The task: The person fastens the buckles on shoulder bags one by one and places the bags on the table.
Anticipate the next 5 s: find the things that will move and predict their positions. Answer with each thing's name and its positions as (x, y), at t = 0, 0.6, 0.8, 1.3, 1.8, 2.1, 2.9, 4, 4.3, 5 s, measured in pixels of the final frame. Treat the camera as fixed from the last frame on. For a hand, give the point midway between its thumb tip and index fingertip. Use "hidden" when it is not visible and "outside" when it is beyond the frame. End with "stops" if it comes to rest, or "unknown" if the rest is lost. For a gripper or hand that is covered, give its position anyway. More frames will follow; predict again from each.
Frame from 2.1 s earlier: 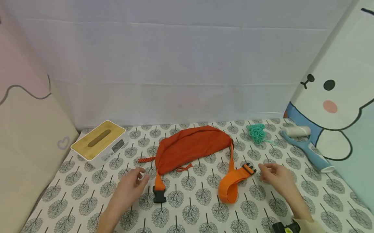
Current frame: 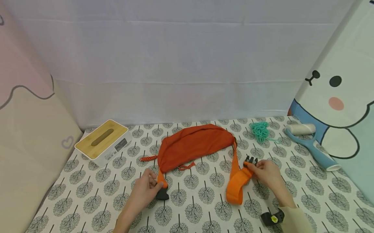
left hand: (159, 182) (162, 181) (164, 185) (165, 183) (163, 177) (162, 176) (163, 173) stops
right hand: (250, 170) (253, 162) (254, 159) (253, 156) (251, 151) (248, 148) (235, 141) (206, 154) (200, 158) (191, 168)

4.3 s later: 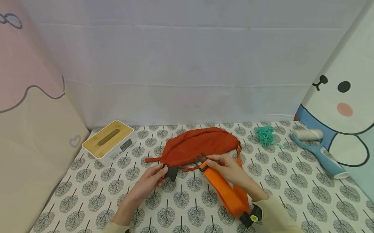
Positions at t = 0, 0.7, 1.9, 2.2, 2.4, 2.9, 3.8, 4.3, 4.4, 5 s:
left hand: (167, 171) (167, 173) (169, 174) (169, 175) (169, 175) (171, 176) (173, 177) stops
right hand: (203, 160) (194, 171) (189, 174) (189, 174) stops

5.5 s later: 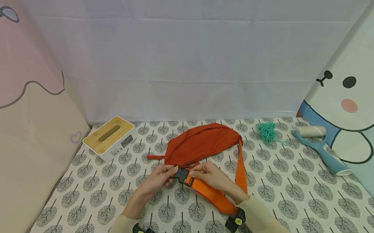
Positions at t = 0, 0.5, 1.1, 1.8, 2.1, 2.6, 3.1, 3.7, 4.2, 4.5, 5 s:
right hand: (188, 174) (188, 174) (188, 173) (188, 174) (188, 174) (188, 173) (188, 173) (187, 176) (187, 177) (189, 180) (187, 185)

